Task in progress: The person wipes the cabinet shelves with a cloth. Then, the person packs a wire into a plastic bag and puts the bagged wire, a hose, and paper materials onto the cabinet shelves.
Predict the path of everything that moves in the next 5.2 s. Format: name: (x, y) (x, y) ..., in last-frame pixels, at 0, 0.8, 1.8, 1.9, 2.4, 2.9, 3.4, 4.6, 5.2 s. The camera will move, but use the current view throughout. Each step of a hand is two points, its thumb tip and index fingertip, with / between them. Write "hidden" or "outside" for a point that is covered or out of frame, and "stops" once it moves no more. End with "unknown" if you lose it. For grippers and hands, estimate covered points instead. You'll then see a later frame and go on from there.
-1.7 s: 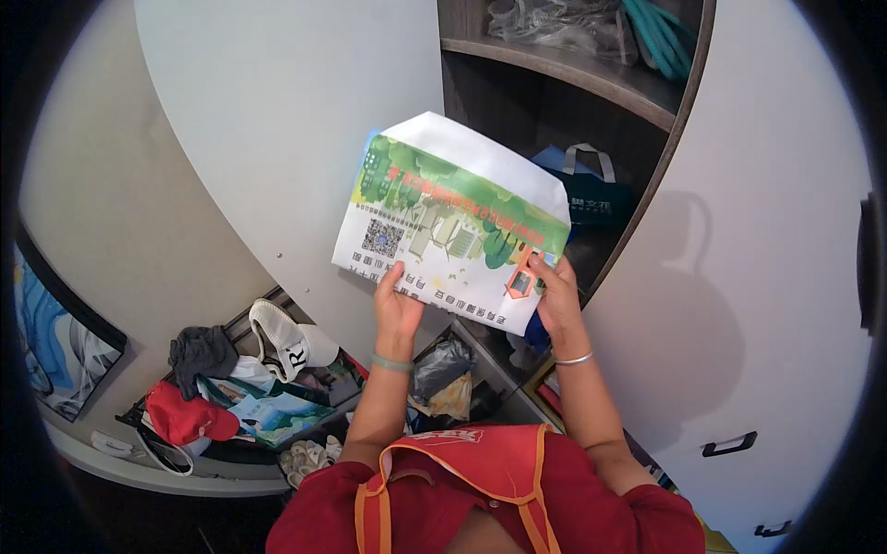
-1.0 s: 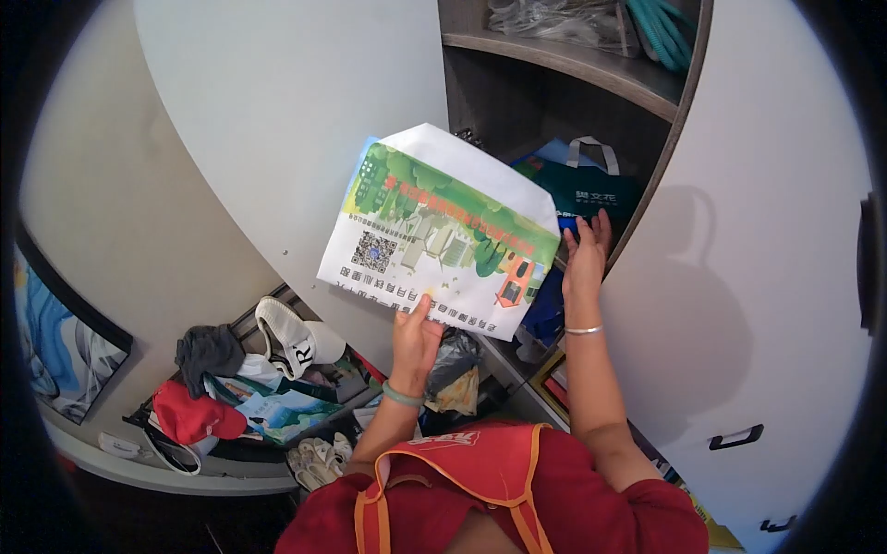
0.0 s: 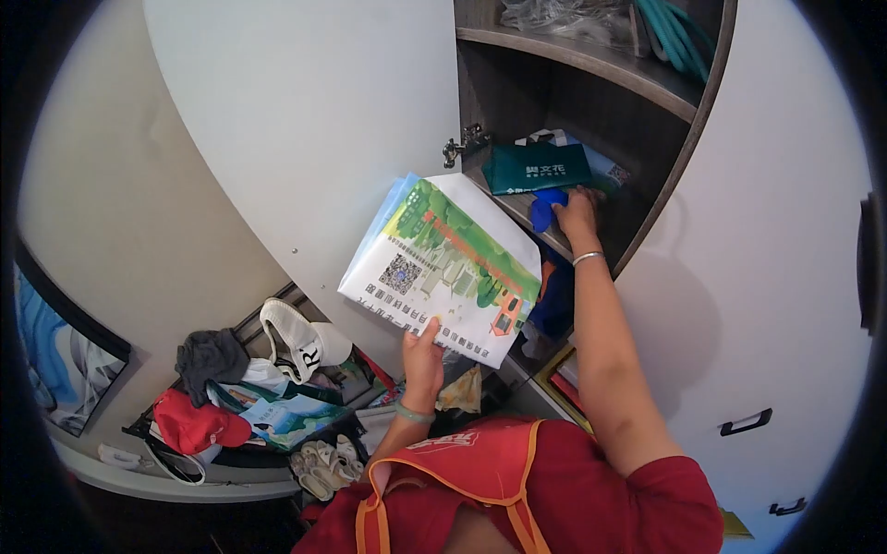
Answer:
stack of white printed bags: (443, 270) (458, 260) (419, 249) (416, 252) (411, 265) (366, 305) (441, 308) hidden (310, 236)
blue and green landscape-print bag: (550, 205) (531, 204) (485, 241) (482, 245) (464, 305) (454, 331) (494, 385) (432, 318) (414, 322)
left hand: (435, 321)/(430, 306) (439, 302)/(437, 283) (430, 291)/(430, 276) (429, 294)/(430, 279) (416, 315)/(428, 302) (384, 348)/(407, 336) (419, 402)/(421, 354) (401, 348)/(392, 335) (376, 362)/(362, 352)
right hand: (556, 206)/(566, 193) (569, 192)/(571, 194) (499, 312)/(499, 299) (499, 311)/(504, 294) (510, 298)/(520, 274) (529, 374)/(528, 373) (537, 381)/(537, 378) (527, 354)/(529, 327) (516, 377)/(499, 358)

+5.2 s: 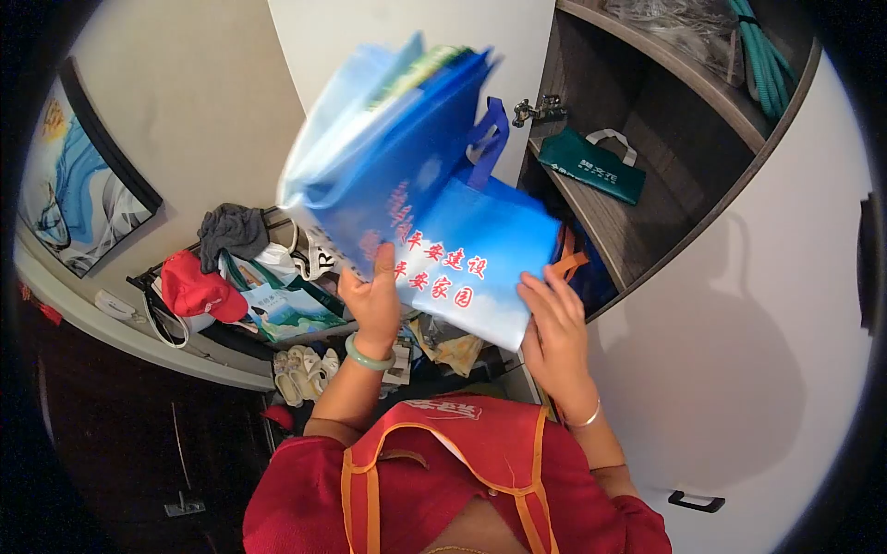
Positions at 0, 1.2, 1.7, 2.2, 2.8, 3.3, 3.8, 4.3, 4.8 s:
stack of white printed bags: (367, 118) (571, 155) (640, 149) (641, 173) (635, 172) stops
blue and green landscape-print bag: (443, 229) (663, 223) (529, 151) (539, 163) (540, 156) (541, 169) stops
blue bag with orange handles: (582, 270) (582, 270) (582, 270) (582, 270) (582, 270) (547, 251) (549, 283) (548, 285) (559, 296)
blue patterned bag with black handles: hidden hidden hidden hidden hidden hidden (543, 233) (542, 236) (522, 249)
left hand: (386, 246)/(376, 233) (483, 232)/(501, 184) (568, 187)/(594, 168) (579, 194)/(596, 180) (558, 211)/(581, 172) (529, 272)/(538, 256) (505, 225)/(513, 231) (524, 240)/(516, 234) (501, 277)/(499, 268)
right hand: (533, 324)/(522, 293) (601, 192)/(602, 168) (662, 191)/(663, 185) (643, 215)/(644, 206) (585, 268)/(587, 262) (601, 254)/(593, 249) (560, 296)/(568, 289) (564, 292)/(565, 289) (592, 271)/(579, 275)

